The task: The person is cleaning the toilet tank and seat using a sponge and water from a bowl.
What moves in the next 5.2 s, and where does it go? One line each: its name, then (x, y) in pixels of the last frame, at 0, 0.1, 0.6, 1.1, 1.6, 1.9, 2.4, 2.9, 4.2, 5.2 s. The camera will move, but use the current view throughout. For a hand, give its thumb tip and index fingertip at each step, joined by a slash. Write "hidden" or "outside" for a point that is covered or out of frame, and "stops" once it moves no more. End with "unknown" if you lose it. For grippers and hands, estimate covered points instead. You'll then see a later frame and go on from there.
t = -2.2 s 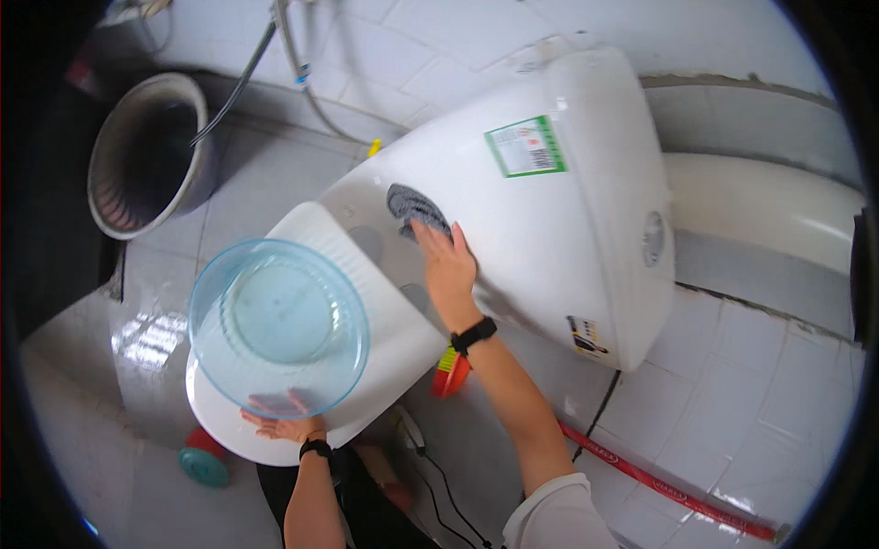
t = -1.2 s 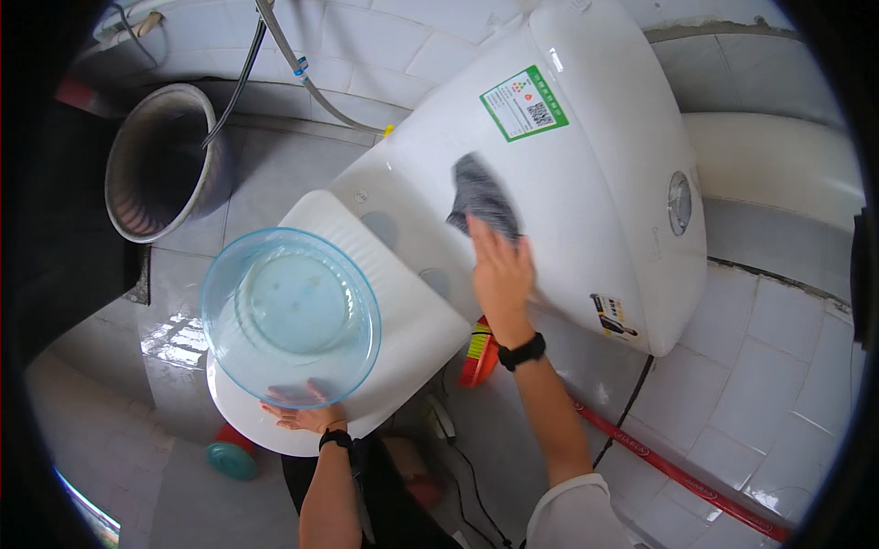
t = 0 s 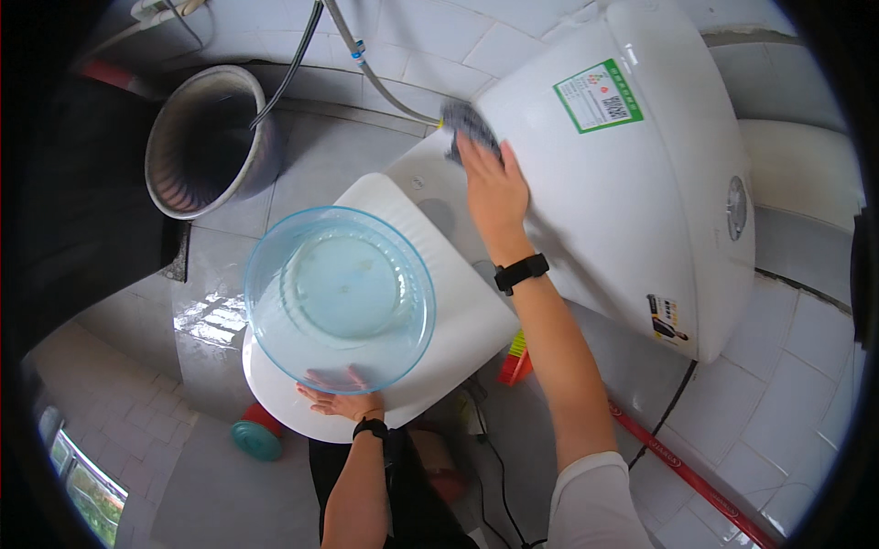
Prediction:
gray cleaning cloth: (468, 130) (470, 176) (498, 195) (572, 250) (572, 256) (501, 296) (468, 315) stops
left hand: (352, 359)/(308, 367) (351, 361)/(306, 368) (349, 360)/(303, 368) (340, 360)/(294, 369) (333, 357)/(289, 367) (330, 355)/(287, 365) (329, 347)/(285, 353) (362, 478)/(361, 459) outside outside
right hand: (480, 171)/(471, 140) (488, 210)/(481, 182) (517, 241)/(507, 213) (564, 284)/(559, 261) (561, 292)/(559, 272) (500, 305)/(504, 287) (537, 407)/(551, 379) outside unknown

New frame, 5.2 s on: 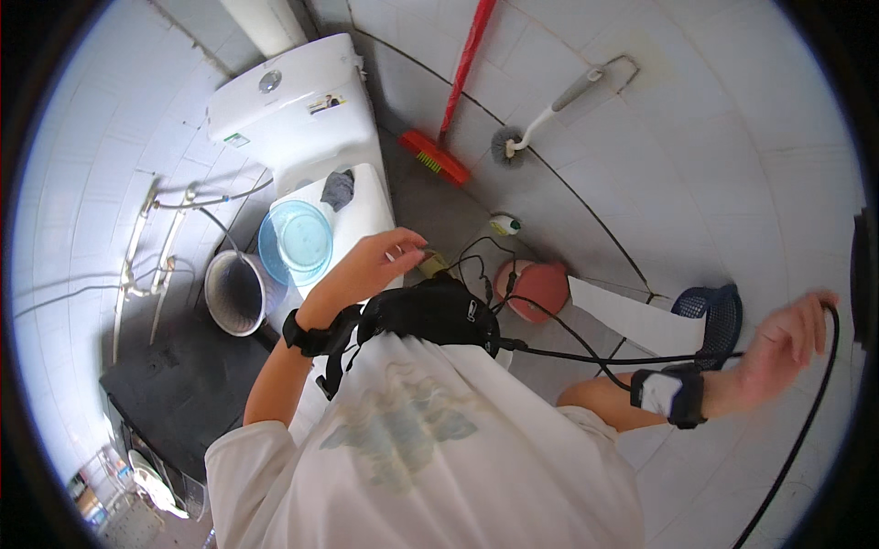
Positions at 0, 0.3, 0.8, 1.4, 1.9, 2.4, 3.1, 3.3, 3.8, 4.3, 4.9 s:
left hand: (420, 254)/(424, 245) (520, 315)/(534, 301) (524, 254)/(529, 243) (595, 239)/(588, 197) (578, 215)/(580, 178) (527, 173)/(517, 166) (489, 207)/(480, 189) (466, 196)/(461, 186) (438, 175)/(437, 171) (437, 183)/(435, 167) (447, 189)/(444, 188)
right hand: (824, 315)/(835, 295) (793, 342)/(770, 316) (739, 227)/(722, 228) (585, 63)/(561, 75) (496, 87)/(503, 90) (433, 190)/(434, 186) (449, 147)/(451, 148) (445, 157)/(450, 159) (438, 151)/(444, 148) (437, 148)/(438, 142) (443, 207)/(443, 193)

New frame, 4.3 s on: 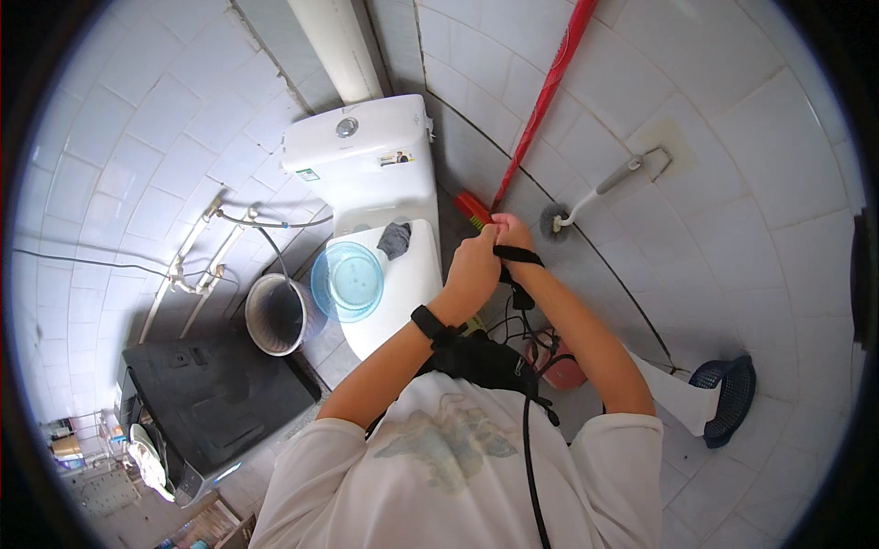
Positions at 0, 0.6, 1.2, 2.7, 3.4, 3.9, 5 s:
left hand: (489, 250)/(489, 235) (497, 257)/(495, 255) (437, 214)/(435, 212) (406, 236)/(394, 238) (360, 237)/(316, 221) (355, 249)/(361, 237) (419, 267)/(407, 231)
right hand: (491, 217)/(492, 211) (492, 272)/(493, 259) (620, 468)/(611, 468) (430, 245)/(414, 248) (381, 194)/(371, 161) (357, 210)/(343, 171) (263, 133)/(263, 124)

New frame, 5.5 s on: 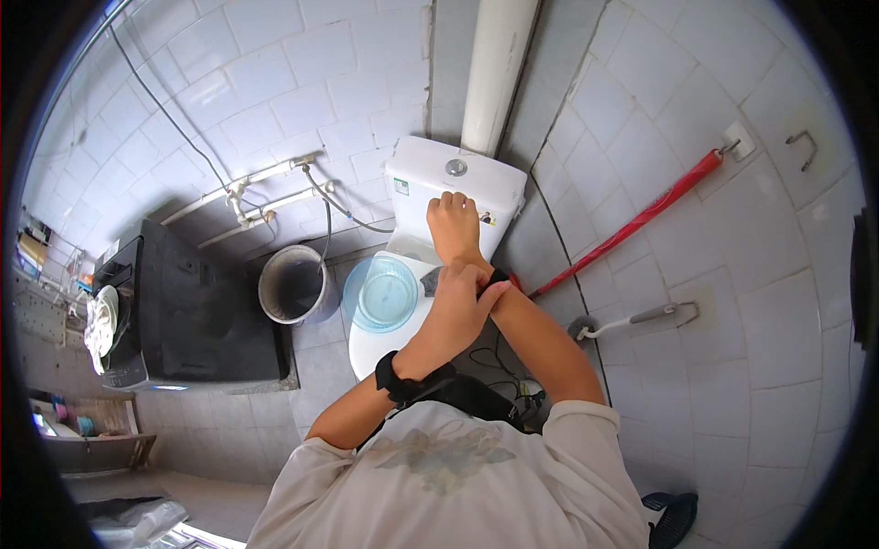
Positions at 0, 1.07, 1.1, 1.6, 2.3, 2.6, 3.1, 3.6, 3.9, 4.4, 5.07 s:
left hand: (498, 284)/(483, 279) (458, 273)/(438, 254) (458, 274)/(437, 257) (502, 313)/(504, 310) (483, 352)/(493, 345) (446, 340)/(453, 321) (425, 330)/(438, 293) (432, 362)/(430, 335) (400, 368)/(381, 362) (398, 357)/(379, 355) (368, 317)/(350, 315)
right hand: (440, 210)/(441, 206) (421, 284)/(424, 272) (420, 287)/(423, 274) (404, 317)/(404, 302) (441, 297)/(448, 299) (439, 265)/(440, 251) (424, 278)/(427, 277) (448, 298)/(449, 295) (453, 299)/(452, 288) (437, 278)/(440, 269) (441, 285)/(428, 281)

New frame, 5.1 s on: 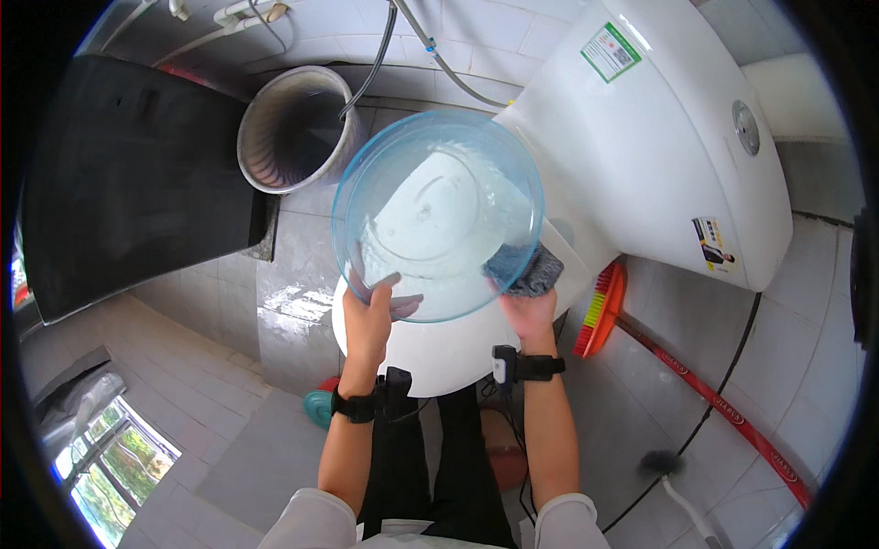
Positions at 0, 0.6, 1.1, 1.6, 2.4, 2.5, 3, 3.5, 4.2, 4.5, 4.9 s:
gray cleaning cloth: (523, 269) (514, 261) (527, 237) (388, 303) (342, 332) (358, 322) (409, 203) (358, 325) (429, 333) (355, 353) (466, 356)
clear blue plastic bowl: (437, 215) (459, 226) (302, 297) (260, 357) (257, 379) (258, 379) (257, 374) (247, 375) (263, 359) (265, 356) (267, 349)
left hand: (387, 282)/(356, 250) (394, 296)/(352, 257) (306, 368)/(282, 348) (275, 417)/(258, 401) (275, 435)/(259, 420) (276, 434)/(260, 418) (272, 431)/(257, 416) (264, 433)/(247, 417) (274, 421)/(255, 401) (277, 419)/(255, 400) (279, 414)/(259, 394)
right hand: (543, 262)/(526, 242) (529, 248)/(512, 233) (506, 235)/(514, 215) (387, 335)/(380, 304) (364, 359)/(349, 338) (383, 339)/(368, 319) (411, 206)/(408, 184) (383, 341)/(368, 322) (432, 359)/(422, 338) (373, 380)/(359, 368) (483, 376)/(463, 367)

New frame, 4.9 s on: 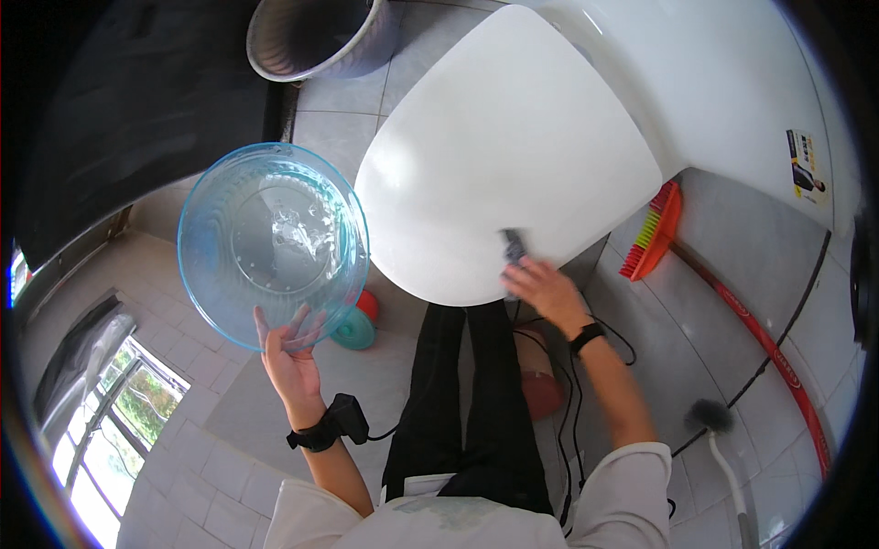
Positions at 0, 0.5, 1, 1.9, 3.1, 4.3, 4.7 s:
gray cleaning cloth: (515, 257) (616, 140) (527, 27) (625, 137) (406, 283) (441, 130) (427, 214)
clear blue plastic bowl: (273, 247) (291, 230) (292, 224) (306, 189) (291, 224) (281, 262) (283, 255)
left hand: (285, 326)/(264, 305) (296, 315)/(270, 289) (300, 313)/(271, 287) (308, 287)/(280, 252) (288, 314)/(259, 280) (295, 333)/(275, 315) (303, 335)/(277, 315)
right hand: (527, 286)/(506, 273) (609, 136)/(620, 103) (520, 20)/(529, 8) (620, 134)/(627, 114) (412, 267)/(406, 266) (437, 161)/(435, 131) (437, 233)/(418, 220)

